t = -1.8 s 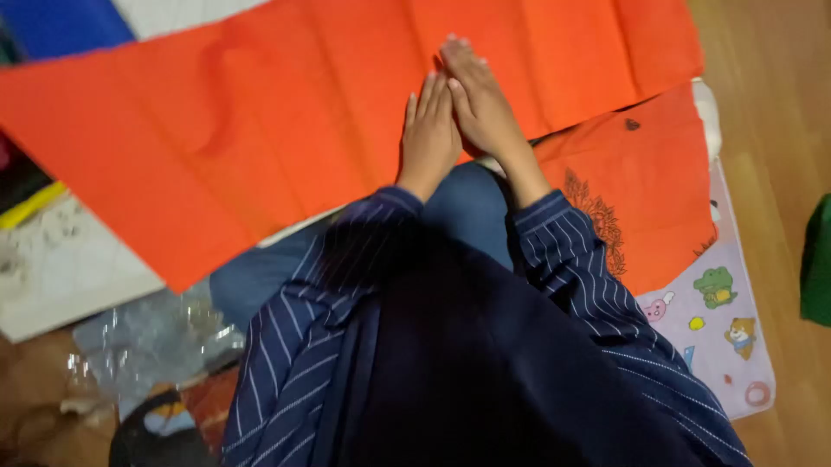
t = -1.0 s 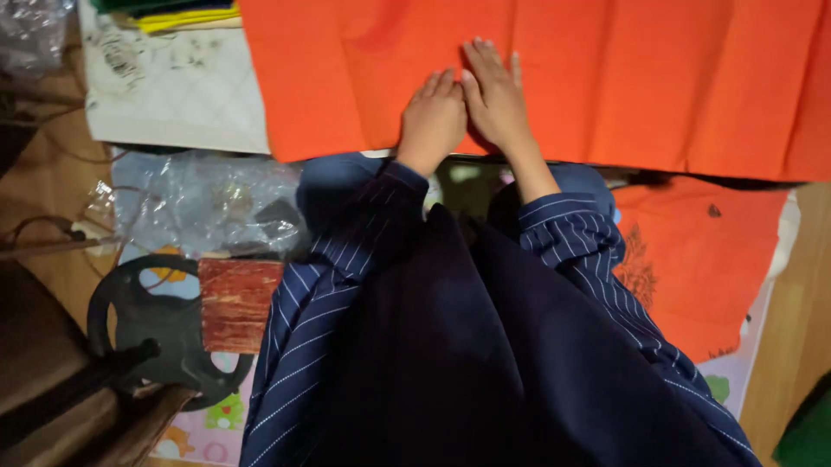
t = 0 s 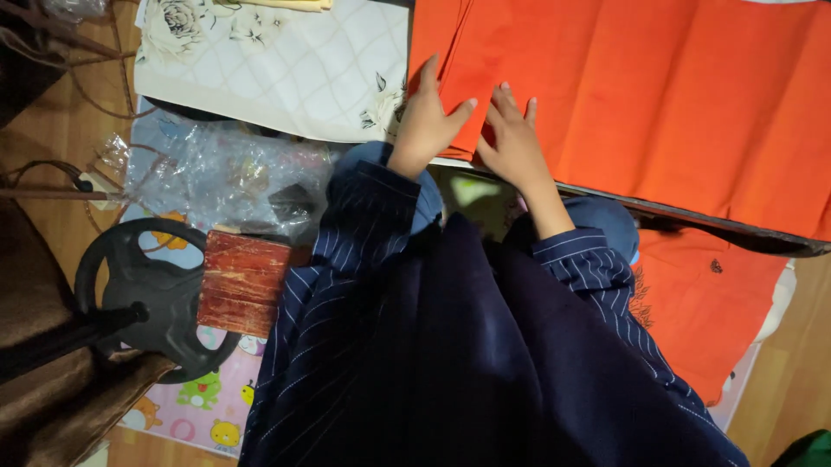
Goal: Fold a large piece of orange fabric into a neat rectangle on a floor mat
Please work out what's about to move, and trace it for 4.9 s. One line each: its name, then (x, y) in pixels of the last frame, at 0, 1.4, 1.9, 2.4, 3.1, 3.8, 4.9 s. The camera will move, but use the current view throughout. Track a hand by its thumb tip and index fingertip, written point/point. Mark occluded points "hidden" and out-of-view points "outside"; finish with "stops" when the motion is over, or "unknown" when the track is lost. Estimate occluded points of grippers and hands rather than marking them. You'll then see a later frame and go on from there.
large plain orange fabric: (617, 104) (605, 103) (620, 115) (627, 106) (649, 114) (627, 108) (651, 121)
left hand: (469, 106)/(432, 57) (453, 143)/(448, 132) (466, 129)/(462, 72) (495, 164)/(452, 96) (486, 142)/(456, 93) (472, 129)/(462, 97) (451, 119)/(441, 72)
right hand: (468, 133)/(477, 99) (472, 91)/(466, 81) (485, 89)/(496, 45) (459, 68)/(442, 36) (432, 63)/(451, 13) (462, 46)/outside (481, 142)/(476, 112)

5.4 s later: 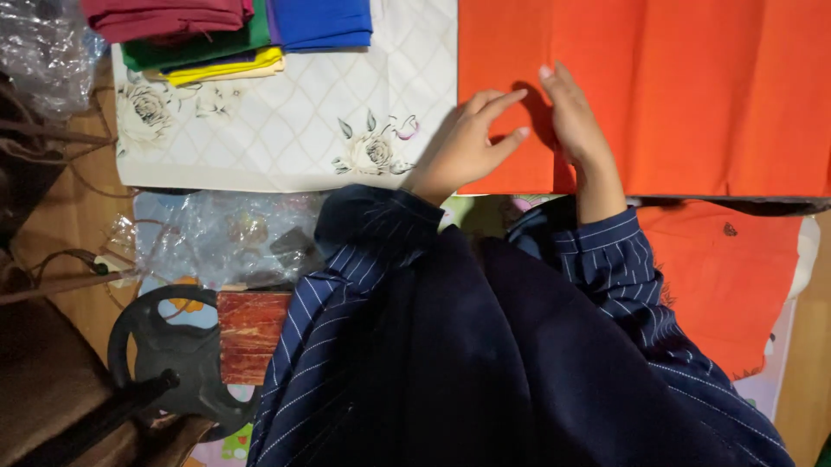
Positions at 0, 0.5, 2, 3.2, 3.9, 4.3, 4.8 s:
large plain orange fabric: (649, 91) (645, 100) (682, 109) (651, 97) (654, 109) (659, 110) (670, 110)
left hand: (524, 133)/(521, 94) (494, 132)/(498, 101) (483, 69)/(502, 33) (477, 95)/(487, 58) (482, 134)/(481, 97) (466, 128)/(452, 96) (474, 115)/(476, 92)
right hand: (548, 73)/(553, 65) (506, 104)/(532, 64) (514, 36)/(523, 11) (502, 80)/(515, 44) (491, 130)/(513, 96) (520, 115)/(527, 86) (517, 116)/(520, 92)

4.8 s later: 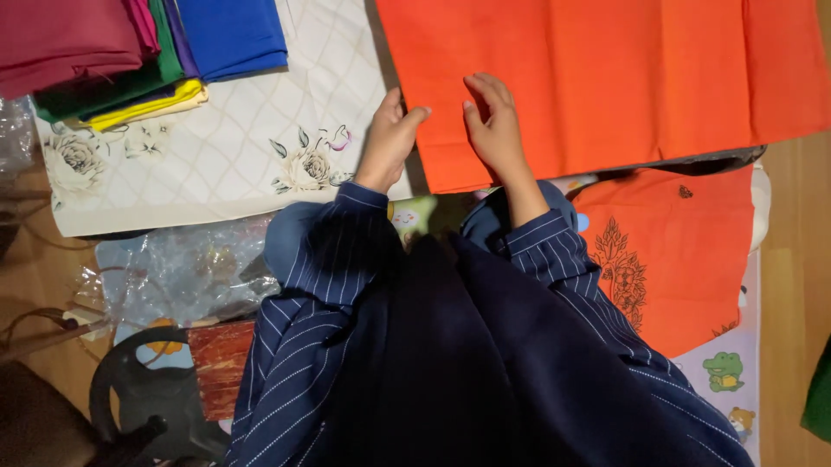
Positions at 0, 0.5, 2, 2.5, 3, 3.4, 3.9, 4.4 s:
large plain orange fabric: (617, 78) (628, 82) (628, 94) (620, 96) (605, 77) (597, 70) (609, 81) (607, 83)
left hand: (422, 114)/(422, 90) (494, 103)/(475, 61) (476, 101)/(477, 86) (439, 86)/(468, 88) (450, 129)/(448, 86) (451, 117)/(456, 62) (474, 118)/(470, 73) (468, 117)/(473, 79)
right hand: (468, 106)/(467, 81) (502, 97)/(493, 84) (532, 115)/(539, 57) (522, 102)/(509, 55) (482, 109)/(498, 70) (481, 100)/(492, 56) (511, 85)/(520, 44) (467, 121)/(477, 85)

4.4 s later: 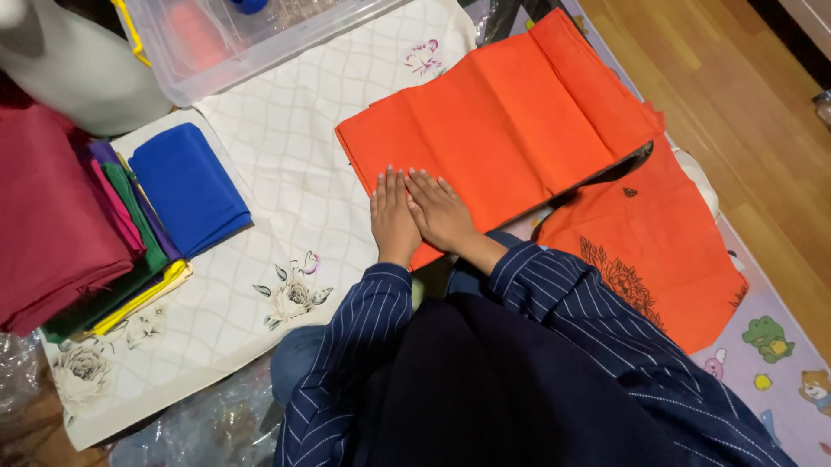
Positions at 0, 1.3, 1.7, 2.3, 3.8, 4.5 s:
large plain orange fabric: (500, 136) (504, 138) (505, 137) (504, 145) (503, 164) (513, 175)
left hand: (410, 201)/(401, 173) (433, 188)/(402, 164) (435, 188)/(391, 161) (389, 156)/(381, 132) (379, 194)/(357, 174) (397, 212)/(383, 189)
right hand: (409, 204)/(406, 176) (384, 149)/(371, 127) (387, 138)/(378, 113) (385, 158)/(382, 132) (433, 163)/(435, 139) (436, 184)/(433, 162)

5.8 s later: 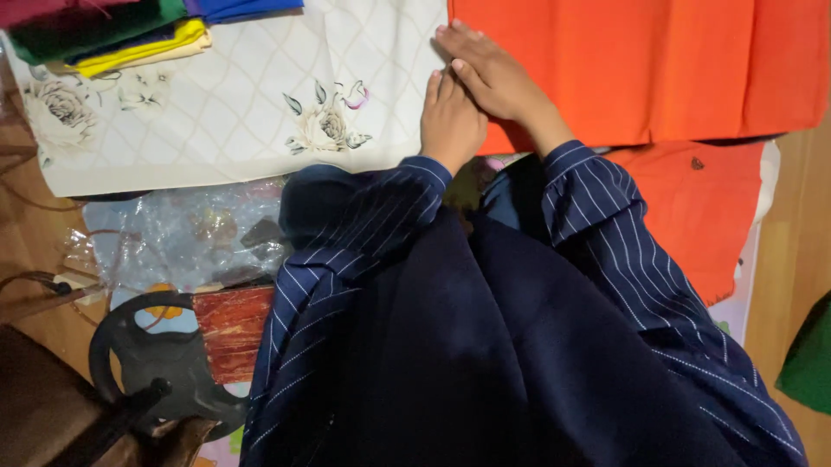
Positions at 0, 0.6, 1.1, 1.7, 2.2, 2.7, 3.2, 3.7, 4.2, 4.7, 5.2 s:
large plain orange fabric: (636, 65) (637, 28) (641, 15) (658, 2) (648, 45) (632, 67) (624, 71) (641, 91) (638, 85) (633, 98) (638, 94)
left hand: (480, 103)/(465, 70) (480, 93)/(473, 54) (474, 100)/(471, 70) (483, 88)/(477, 48) (474, 103)/(476, 60) (479, 110)/(474, 70) (486, 105)/(483, 62) (465, 91)/(472, 50) (479, 100)/(481, 58) (484, 86)/(491, 58) (491, 85)/(501, 43)
right hand: (454, 62)/(437, 35) outside unknown

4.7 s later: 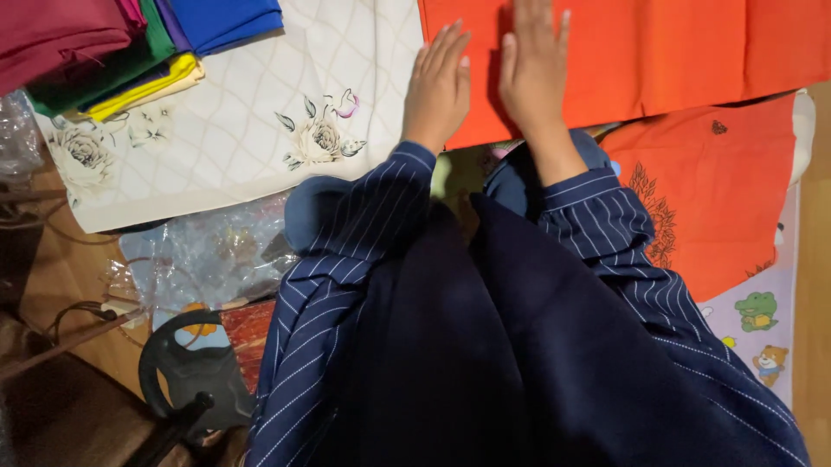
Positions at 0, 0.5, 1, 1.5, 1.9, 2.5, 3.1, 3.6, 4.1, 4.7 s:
large plain orange fabric: (623, 54) (631, 49) (635, 50) (635, 50) (635, 36) (628, 33) (625, 41) (619, 29) (625, 23) (635, 21)
left hand: (464, 64)/(467, 34) (473, 63)/(477, 16) (481, 18)/outside (467, 31)/outside (471, 16)/outside outside outside (442, 35)/(413, 0) (442, 46)/(418, 39) (455, 42)/(452, 5)
right hand: (508, 37)/outside (517, 33)/outside (485, 8)/outside outside outside outside outside outside (502, 0)/outside outside

